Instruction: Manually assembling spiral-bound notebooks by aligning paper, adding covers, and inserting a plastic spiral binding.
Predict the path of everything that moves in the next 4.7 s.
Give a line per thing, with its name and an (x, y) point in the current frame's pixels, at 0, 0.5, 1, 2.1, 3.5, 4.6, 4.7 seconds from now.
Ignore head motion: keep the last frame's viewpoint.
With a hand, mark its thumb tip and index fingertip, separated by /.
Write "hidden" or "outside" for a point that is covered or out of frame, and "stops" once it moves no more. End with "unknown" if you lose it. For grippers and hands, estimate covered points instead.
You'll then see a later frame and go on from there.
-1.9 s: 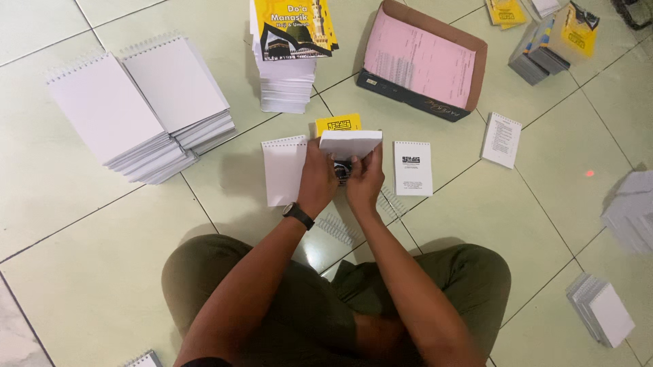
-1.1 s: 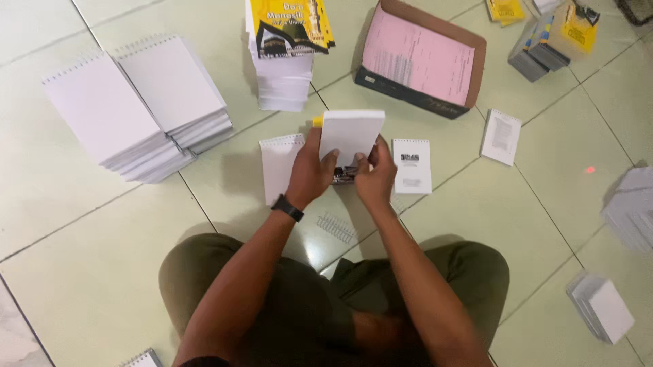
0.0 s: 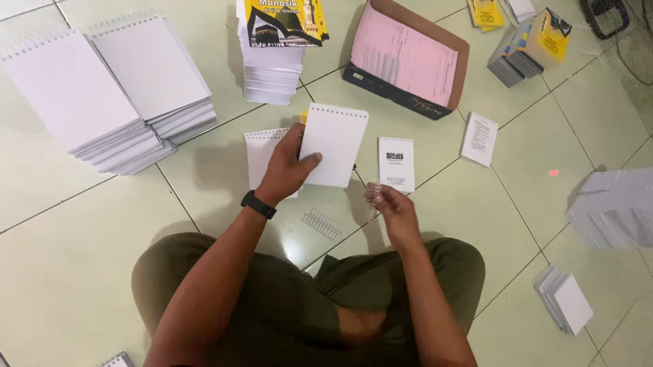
white hole-punched notebook block: (333, 146) (347, 174) (346, 183) (347, 202) (345, 207) (337, 198) (336, 198)
spiral binding coil: (372, 200) (393, 140) (371, 154) (375, 170) (375, 184) (366, 169) (366, 168)
left hand: (319, 156)/(315, 138) (337, 177)/(341, 158) (335, 186)/(343, 167) (345, 200)/(353, 170) (342, 202)/(348, 169) (338, 194)/(343, 161) (336, 194)/(344, 161)
right hand: (376, 198)/(371, 189) (404, 171)/(392, 158) (374, 164)/(385, 144) (374, 192)/(376, 164) (355, 175)/(361, 166) (356, 170)/(369, 172) (354, 174)/(368, 173)

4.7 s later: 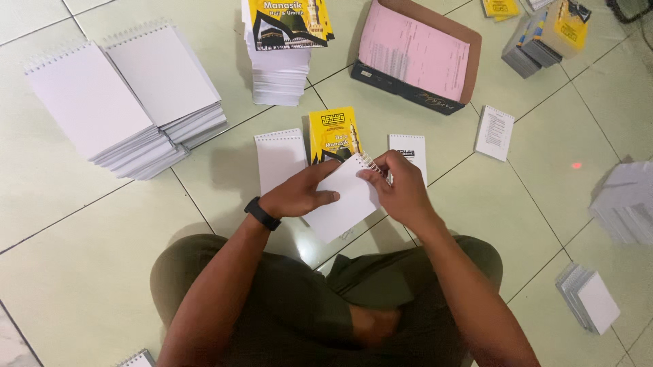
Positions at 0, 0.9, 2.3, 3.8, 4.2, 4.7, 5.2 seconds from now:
white hole-punched notebook block: (343, 198) (340, 194) (336, 189) (339, 199) (351, 187) stops
spiral binding coil: (372, 167) (370, 164) (361, 160) (365, 171) (375, 174) (357, 216) (361, 214)
left hand: (342, 194)/(350, 160) (337, 191)/(346, 164) (327, 185)/(335, 162) (333, 195)/(346, 172) (331, 195)/(348, 171) (346, 193)/(356, 187) (343, 193)/(353, 188)
right hand: (361, 173)/(375, 172) (362, 178)/(379, 177) (368, 178)/(378, 176) (363, 181)/(359, 172) (363, 184)/(370, 171) (361, 207)/(361, 205) (375, 214)/(381, 192)

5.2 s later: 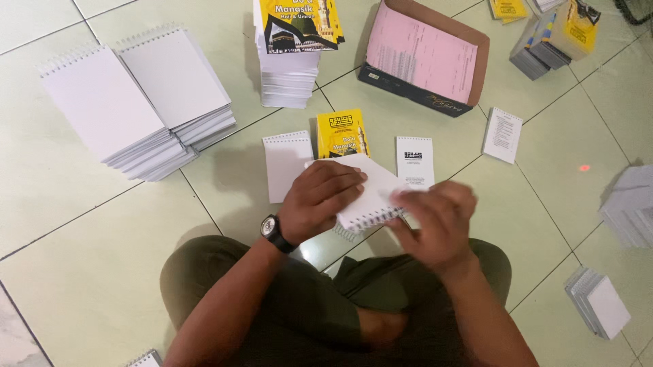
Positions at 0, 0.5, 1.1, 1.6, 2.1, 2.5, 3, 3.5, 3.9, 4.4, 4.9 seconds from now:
white hole-punched notebook block: (364, 190) (367, 192) (359, 189) (364, 187) (362, 199) (357, 195) (357, 196) (347, 194) (308, 146) (103, 101) (106, 104)
spiral binding coil: (374, 218) (374, 209) (369, 190) (379, 173) (386, 178) (381, 172) (376, 170) (370, 165) (307, 97) (71, 59) (76, 61)
left hand: (357, 197)/(367, 191) (348, 188)/(363, 187) (347, 187)/(358, 180) (351, 195)/(352, 182) (354, 199)/(353, 183) (354, 194)/(357, 178) (354, 192)/(353, 177) (345, 189)/(349, 167) (295, 148)/(277, 146) (106, 119)/(65, 118) (74, 124)/(17, 122)
right hand: (388, 217)/(394, 196) (385, 208)/(391, 194) (359, 194)/(362, 180) (377, 179)/(376, 168) (376, 187)/(388, 176) (383, 193)/(393, 184) (371, 182)/(379, 178) (351, 168)/(355, 155) (309, 173)/(325, 148) (196, 95)/(209, 67) (224, 112)/(238, 95)

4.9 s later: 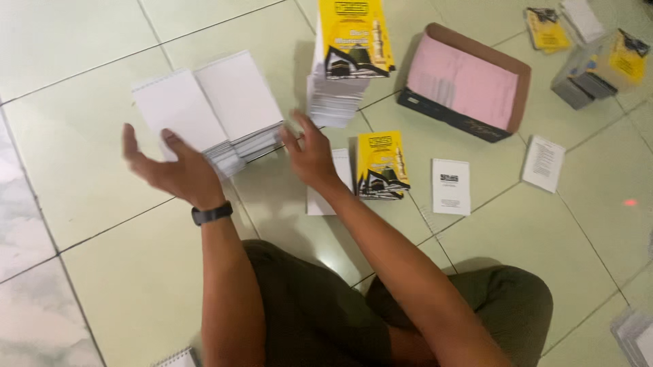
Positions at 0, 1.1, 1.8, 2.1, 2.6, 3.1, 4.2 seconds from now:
white page block with black logo: (451, 187) (457, 189) (455, 178) (457, 165) (419, 166) (400, 142) (325, 143)
yellow mosque front cover: (382, 164) (382, 164) (382, 164) (382, 164) (382, 164) (393, 166) (363, 145)
left hand: (160, 132)/(120, 128) (373, 190)/(364, 165) (369, 169)/(360, 145) (425, 182)/(402, 137) (390, 173)/(400, 157) (369, 154)/(361, 135) (342, 137)/(337, 131)
right hand: (281, 127)/(292, 113) (443, 203)/(472, 202) (460, 199)/(466, 186) (441, 188)/(455, 180) (411, 179)/(415, 158) (397, 179)/(425, 159) (377, 173)/(398, 144)

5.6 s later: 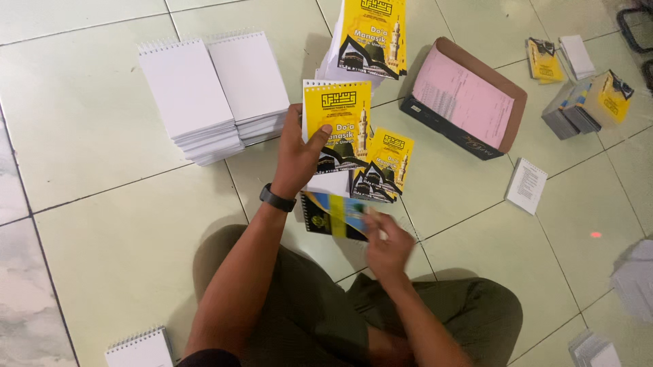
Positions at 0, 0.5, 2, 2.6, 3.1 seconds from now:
yellow mosque front cover: (338, 126) (342, 130) (348, 149) (336, 142) (368, 155)
back cover with white and blue-black sides: (338, 217) (381, 210) (379, 158) (372, 146) (401, 173)
left hand: (330, 127)/(320, 111) (332, 127)/(324, 115) (367, 148)/(363, 132) (358, 142)/(353, 127) (378, 163)/(375, 147)
right hand: (371, 220)/(365, 216) (406, 220)/(417, 234) (380, 193)/(403, 167) (389, 197)/(405, 180) (393, 186)/(400, 181)

